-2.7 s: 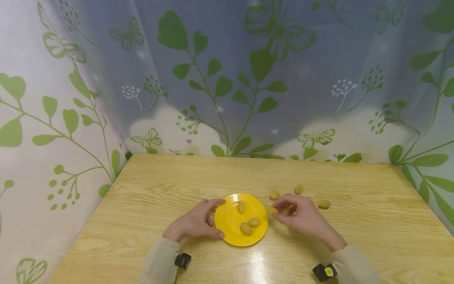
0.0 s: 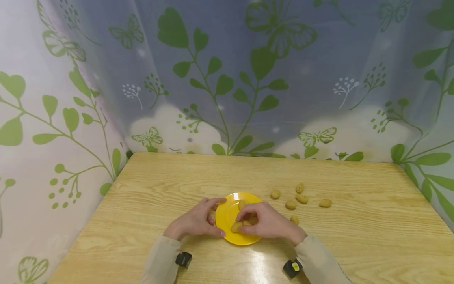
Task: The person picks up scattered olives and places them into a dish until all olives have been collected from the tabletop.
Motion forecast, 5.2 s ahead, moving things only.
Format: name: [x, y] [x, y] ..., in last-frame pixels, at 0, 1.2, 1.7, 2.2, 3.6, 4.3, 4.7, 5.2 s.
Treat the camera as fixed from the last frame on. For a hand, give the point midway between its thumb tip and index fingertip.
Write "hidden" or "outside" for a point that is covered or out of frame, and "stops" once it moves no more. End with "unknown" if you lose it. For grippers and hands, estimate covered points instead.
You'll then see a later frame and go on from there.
right hand: [236, 222] [254, 213] [269, 211] [281, 212] [291, 217] stops

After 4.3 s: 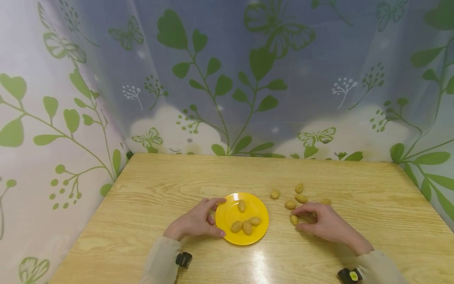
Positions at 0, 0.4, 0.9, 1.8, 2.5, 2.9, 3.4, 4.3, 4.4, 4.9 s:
green olive: [294, 220] [294, 220] [296, 219] [293, 215] [279, 211] [270, 209] [258, 211] [238, 213] [237, 214] [232, 216]
right hand: [290, 217] [290, 217] [291, 216] [290, 213] [277, 209] [267, 208] [256, 209] [236, 211] [234, 211] [231, 213]

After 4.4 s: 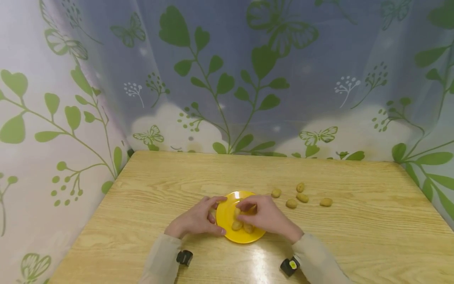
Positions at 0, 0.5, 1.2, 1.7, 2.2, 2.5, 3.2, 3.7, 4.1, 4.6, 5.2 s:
green olive: [238, 212] [233, 214] [230, 217] stops
right hand: [235, 210] [232, 212] [233, 213] [237, 210] [249, 204] [258, 200] [276, 198] [286, 197] [290, 198] stops

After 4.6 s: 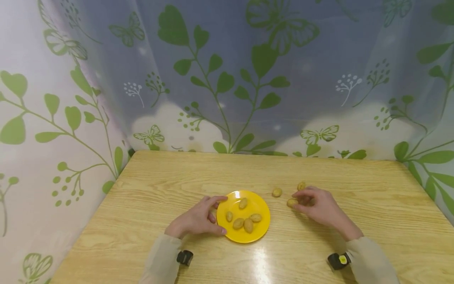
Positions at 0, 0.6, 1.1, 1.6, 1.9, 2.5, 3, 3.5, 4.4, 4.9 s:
green olive: [292, 203] [292, 203] [293, 204] [289, 204] [284, 204] [271, 203] [259, 205] [248, 208] [235, 208] [234, 208]
right hand: [290, 199] [290, 201] [290, 202] [287, 202] [282, 202] [269, 202] [257, 204] [247, 207] [234, 206] [232, 207]

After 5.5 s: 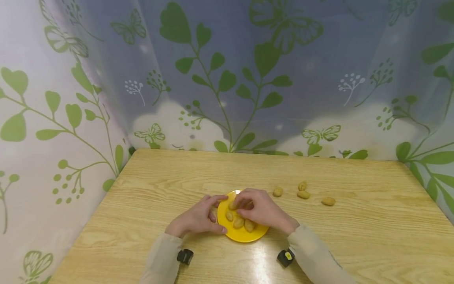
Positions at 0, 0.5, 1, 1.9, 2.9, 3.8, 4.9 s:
green olive: [277, 192] [277, 192] [277, 192] [277, 192] [278, 191] [279, 195] [272, 200]
right hand: [235, 206] [242, 206] [256, 203] [274, 197] [276, 192] [277, 194] [272, 199]

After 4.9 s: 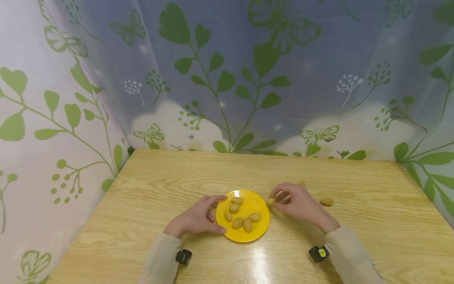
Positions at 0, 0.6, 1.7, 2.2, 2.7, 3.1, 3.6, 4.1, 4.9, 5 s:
green olive: [271, 200] [262, 202] [244, 209] [242, 211] stops
right hand: [271, 199] [261, 201] [245, 207] [243, 209] [241, 209] [245, 205] [254, 203] [269, 203] [291, 201] [294, 201]

